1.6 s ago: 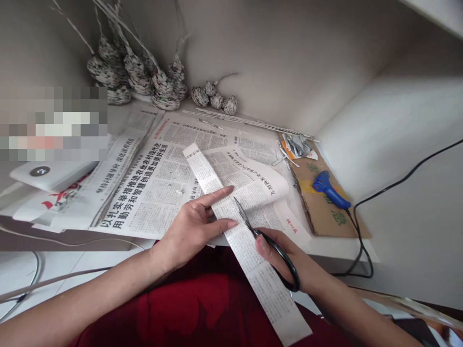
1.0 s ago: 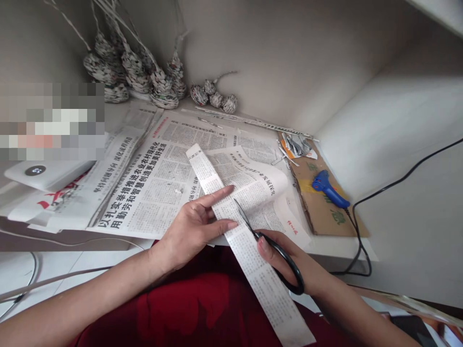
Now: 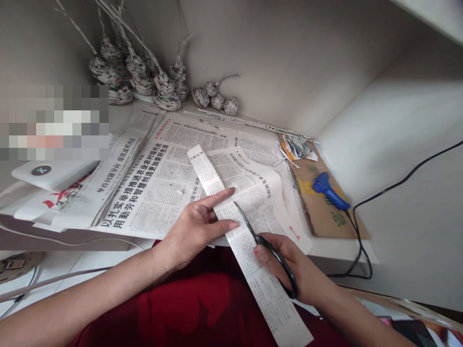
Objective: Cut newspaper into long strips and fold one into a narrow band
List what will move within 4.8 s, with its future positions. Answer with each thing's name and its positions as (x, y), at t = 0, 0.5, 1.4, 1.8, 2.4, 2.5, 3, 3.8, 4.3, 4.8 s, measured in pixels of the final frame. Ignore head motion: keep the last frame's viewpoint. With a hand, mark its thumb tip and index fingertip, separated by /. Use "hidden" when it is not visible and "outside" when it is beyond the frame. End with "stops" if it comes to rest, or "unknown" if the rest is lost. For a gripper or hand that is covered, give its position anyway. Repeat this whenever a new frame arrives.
black-handled scissors: (265, 245) (277, 250) (267, 244) (263, 234) (266, 237) (266, 237) (256, 225) (249, 222) (246, 219) (243, 213)
long folded newspaper strip: (246, 249) (255, 253) (248, 248) (250, 249) (251, 247) (250, 248) (239, 238) (235, 238) (232, 234) (231, 230)
wide newspaper piece: (263, 195) (268, 197) (266, 198) (263, 194) (263, 195) (258, 187) (250, 183) (248, 193) (246, 190) (245, 186)
left hand: (242, 224)/(233, 189) (239, 210)/(229, 179) (238, 215)/(228, 179) (239, 220)/(231, 183) (229, 199)/(221, 172) (226, 193)/(219, 169) (226, 198)/(216, 163) (223, 204)/(216, 166) (223, 201)/(216, 165) (211, 186)/(208, 158)
right hand: (250, 250)/(256, 263) (263, 256)/(267, 267) (250, 257)/(265, 258) (252, 232)/(248, 250) (247, 247)/(265, 250) (250, 248)/(267, 252) (244, 224)/(253, 240) (230, 224)/(248, 233) (229, 223)/(242, 231) (223, 220)/(243, 226)

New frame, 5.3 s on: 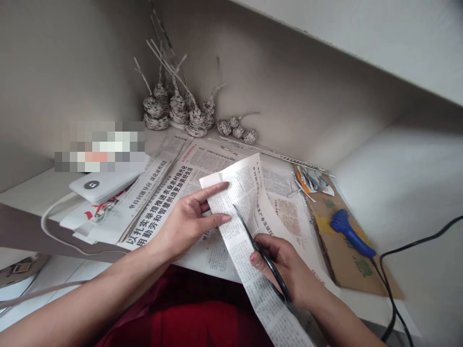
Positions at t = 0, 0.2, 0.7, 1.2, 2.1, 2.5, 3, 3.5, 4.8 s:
black-handled scissors: (260, 252) (259, 251) (256, 244) (253, 246) (246, 234) (240, 226) (236, 223) (229, 215) (309, 245)
long folded newspaper strip: (247, 268) (246, 267) (243, 265) (241, 262) (236, 258) (231, 253) (227, 250) (223, 245) hidden
wide newspaper piece: (266, 222) (266, 224) (259, 216) (257, 218) (249, 211) (246, 203) (239, 200) (238, 199) hidden
left hand: (234, 217)/(228, 185) (232, 217)/(227, 184) (233, 223)/(229, 186) (223, 206)/(220, 186) (221, 203)/(215, 192) (219, 202)/(215, 190) (219, 205)/(215, 194) (215, 201)/(212, 191) unknown
right hand: (242, 259)/(261, 263) (241, 261)/(260, 264) (237, 248)/(259, 255) (235, 255)/(255, 258) (228, 236)/(242, 245) (220, 229)/(240, 238) (217, 224)/(237, 235) (212, 215)/(230, 228) (304, 254)/(316, 260)

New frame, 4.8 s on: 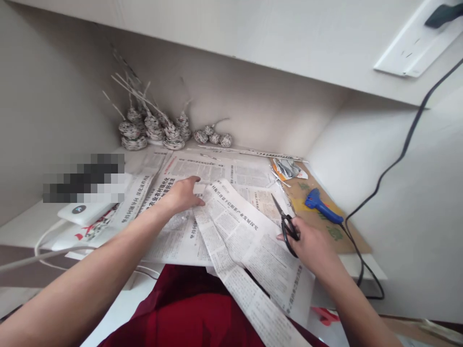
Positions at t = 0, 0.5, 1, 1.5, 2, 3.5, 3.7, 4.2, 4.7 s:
black-handled scissors: (286, 224) (289, 216) (275, 222) (264, 219) (255, 201) (236, 229) stops
long folded newspaper strip: hidden (219, 194) (214, 215) (195, 186) (241, 145) (219, 168) (217, 166) (219, 168) (220, 168)
right hand: (283, 233)/(292, 235) (279, 224)/(288, 224) (266, 230)/(273, 229) (261, 228)/(264, 222) (240, 204)/(248, 210) (229, 232)/(231, 242) (236, 238)/(229, 251) (234, 233)/(228, 250) (235, 228)/(228, 247)

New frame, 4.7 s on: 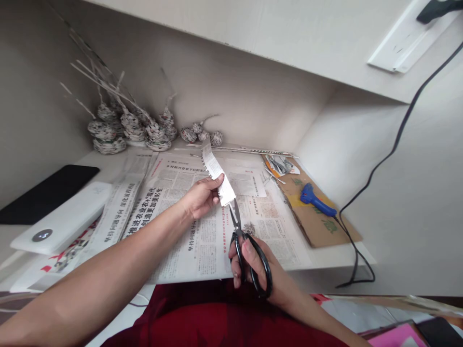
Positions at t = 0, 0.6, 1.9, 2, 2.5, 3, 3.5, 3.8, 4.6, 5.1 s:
black-handled scissors: (243, 241) (250, 233) (255, 232) (254, 229) (258, 235) (259, 232) (259, 233) (261, 233) (261, 235) (262, 231)
long folded newspaper strip: (216, 171) (226, 174) (233, 184) (230, 183) (232, 186) (236, 195) (235, 196) (240, 204) (241, 209) (244, 216)
left hand: (224, 177)/(225, 182) (240, 201)/(236, 189) (242, 198)/(240, 198) (243, 198)/(241, 200) (240, 198)/(235, 196) (242, 201)/(243, 201) (240, 195)/(238, 195) (242, 201)/(240, 201) (240, 195)/(235, 194) (244, 203)/(245, 200)
right hand: (241, 238)/(232, 257) (256, 226)/(235, 246) (269, 222)/(240, 246) (268, 219)/(240, 244) (261, 230)/(248, 254) (264, 221)/(246, 250) (257, 228)/(248, 248) (261, 225)/(249, 254) (260, 229)/(249, 257) (263, 225)/(239, 231)

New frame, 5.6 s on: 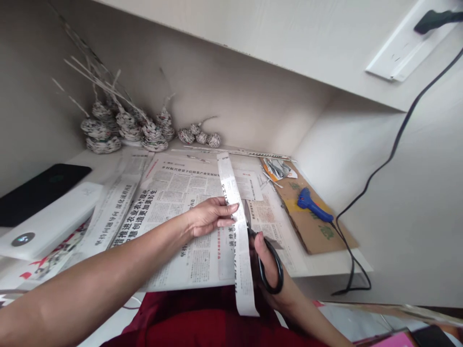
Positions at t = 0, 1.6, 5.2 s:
long folded newspaper strip: (239, 226) (240, 231) (246, 248)
right hand: (256, 234)/(234, 251) (252, 238)/(243, 262) (256, 236)/(234, 230)

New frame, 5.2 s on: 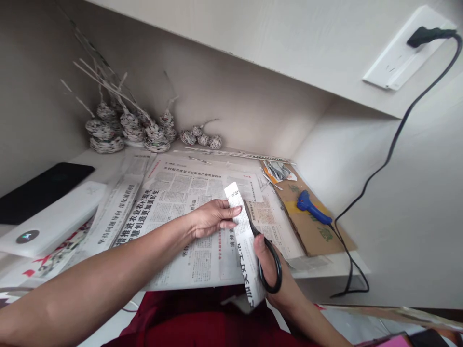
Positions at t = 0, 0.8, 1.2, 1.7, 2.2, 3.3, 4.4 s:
black-handled scissors: (260, 240) (260, 240) (259, 241) (257, 239) (256, 236) (303, 229) (276, 234)
long folded newspaper strip: (247, 249) (247, 251) (247, 256) (242, 258) (239, 259) outside (113, 215)
left hand: (246, 212)/(244, 211) (247, 214)/(244, 212) (245, 208)/(244, 208) (248, 216)/(247, 215) (249, 224)/(248, 223) outside (178, 180)/(178, 168)

